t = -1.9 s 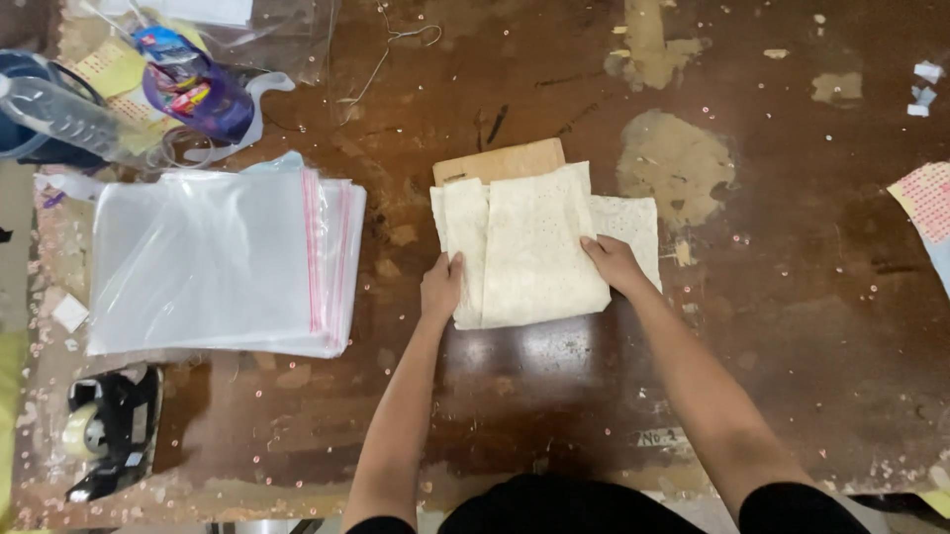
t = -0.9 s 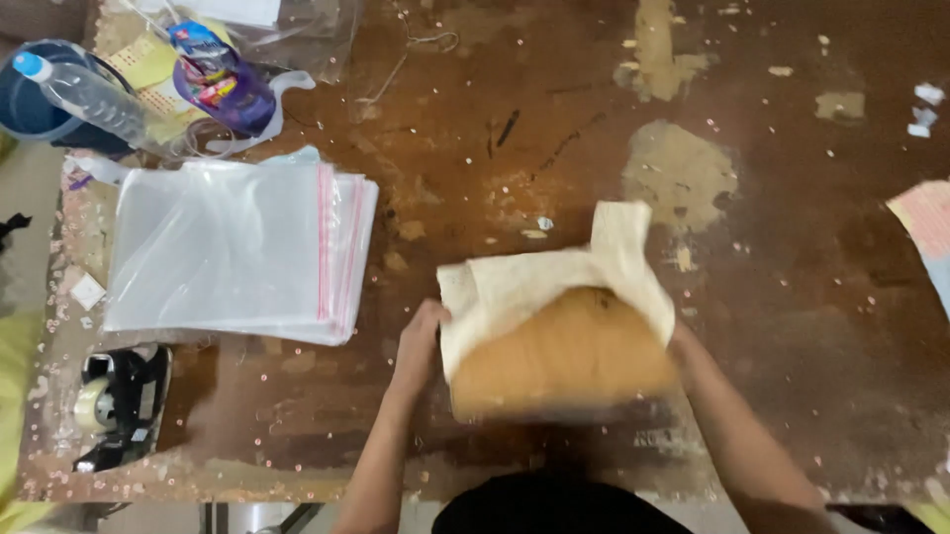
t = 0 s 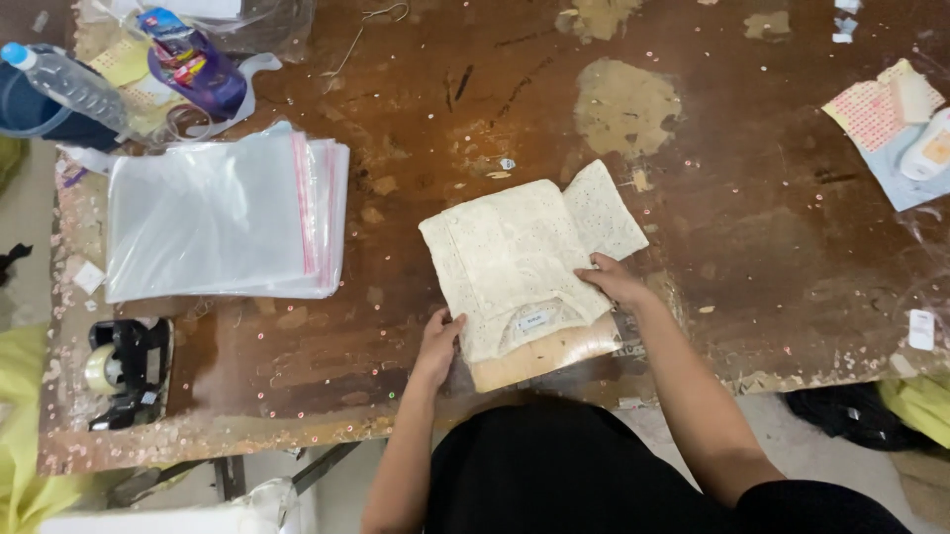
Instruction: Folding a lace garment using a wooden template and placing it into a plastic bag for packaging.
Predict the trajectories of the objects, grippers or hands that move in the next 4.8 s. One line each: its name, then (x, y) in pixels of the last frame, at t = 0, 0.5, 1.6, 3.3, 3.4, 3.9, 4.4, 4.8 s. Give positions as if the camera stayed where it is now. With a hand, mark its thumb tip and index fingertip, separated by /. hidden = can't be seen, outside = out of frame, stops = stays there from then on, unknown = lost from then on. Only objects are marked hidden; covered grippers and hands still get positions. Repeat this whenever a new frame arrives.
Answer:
cream lace garment: (517, 267) (518, 263) (541, 264) (505, 257) (502, 257) (501, 253) (507, 259) (521, 281)
wooden template board: (543, 356) (543, 353) (543, 353) (693, 402) (715, 358) (726, 288) stops
left hand: (466, 312)/(462, 308) (480, 257)/(462, 237) (590, 224)/(590, 223) (513, 242)/(519, 220) (505, 251)/(506, 226) (466, 309)/(448, 303) (467, 294)/(446, 301) (494, 313)/(462, 289)
right hand: (581, 267)/(585, 268) (611, 213)/(628, 208) (658, 219)/(650, 226) (739, 460)/(735, 464) (740, 421)/(747, 429) (572, 260)/(588, 252) (545, 246)/(567, 236) (547, 290)/(559, 258)

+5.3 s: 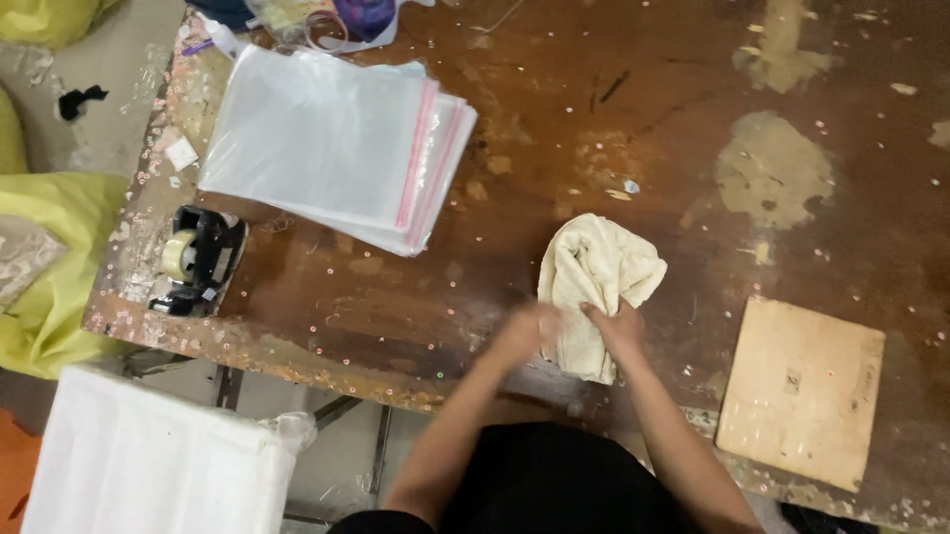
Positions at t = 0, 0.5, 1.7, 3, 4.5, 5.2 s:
cream lace garment: (597, 291) (485, 236) (737, 460) (667, 367) (660, 330) (693, 352)
clear plastic bag: hidden (309, 135) (636, 283) (656, 266) (657, 293) (663, 363)
left hand: (553, 326)/(564, 311) (387, 201)/(385, 200) (665, 380)/(683, 356) (676, 381)/(697, 366) (716, 471)/(719, 456) (615, 355)/(603, 354)
right hand: (579, 304)/(601, 300) (479, 256)/(504, 241) (719, 476)/(734, 477) (661, 401)/(674, 391) (659, 377)/(667, 368) (726, 357)/(727, 355)

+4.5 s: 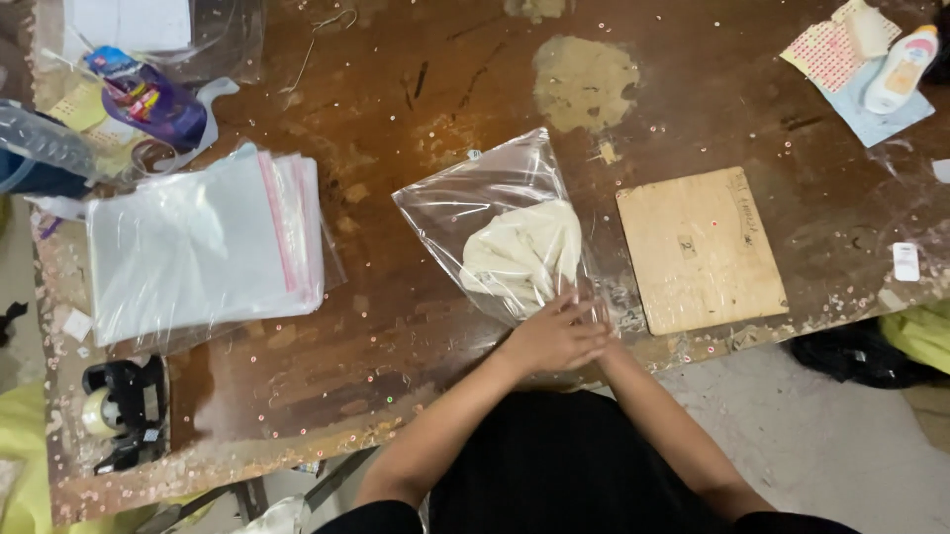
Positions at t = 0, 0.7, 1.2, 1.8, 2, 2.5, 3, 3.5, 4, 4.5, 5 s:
cream lace garment: (525, 260) (537, 264) (517, 237) (523, 240) (523, 236) (530, 239) (536, 242) (532, 254) (538, 264) (540, 266) (512, 249)
clear plastic bag: (500, 230) (547, 286) (517, 244) (525, 243) (526, 241) (528, 235) (535, 250) (534, 259) (541, 269) (541, 272) (514, 253)
left hand: (610, 353)/(612, 339) (518, 299)/(520, 304) (536, 284)/(529, 264) (569, 331)/(587, 305) (576, 321)/(589, 297) (579, 314)/(595, 297) (543, 229)/(546, 202) (554, 227)/(545, 195) (541, 229)/(525, 205) (543, 301)/(516, 268) (554, 292)/(526, 267)
right hand: (542, 299)/(550, 288) (573, 254)/(554, 252) (519, 289)/(525, 258) (564, 285)/(564, 258) (551, 275)/(561, 245) (515, 221)/(551, 197) (512, 253)/(496, 256) (563, 290)/(577, 264) (582, 290)/(587, 282) (565, 336)/(564, 306) (572, 307)/(581, 285)

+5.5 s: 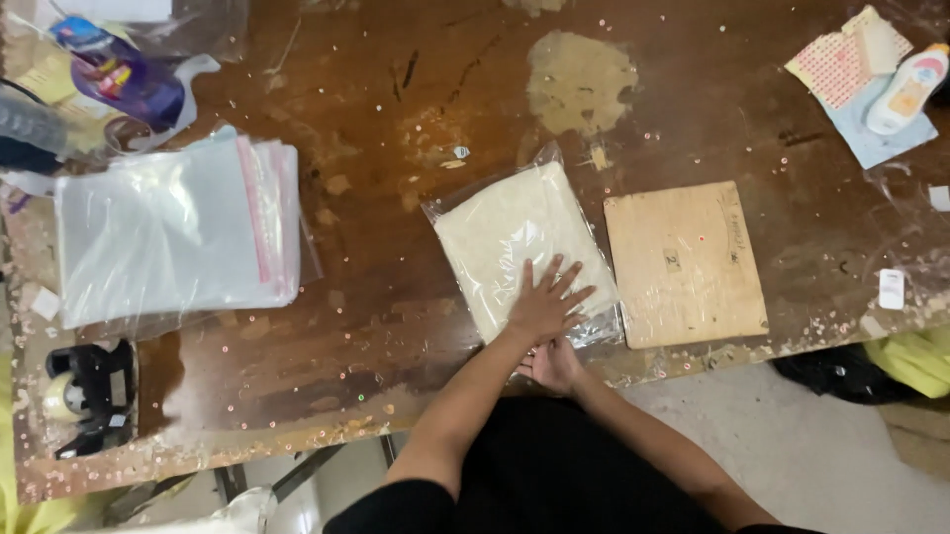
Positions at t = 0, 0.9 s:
left hand: (586, 313)/(592, 288) (521, 345)/(544, 320)
right hand: (546, 324)/(515, 330) (513, 313)/(506, 311)

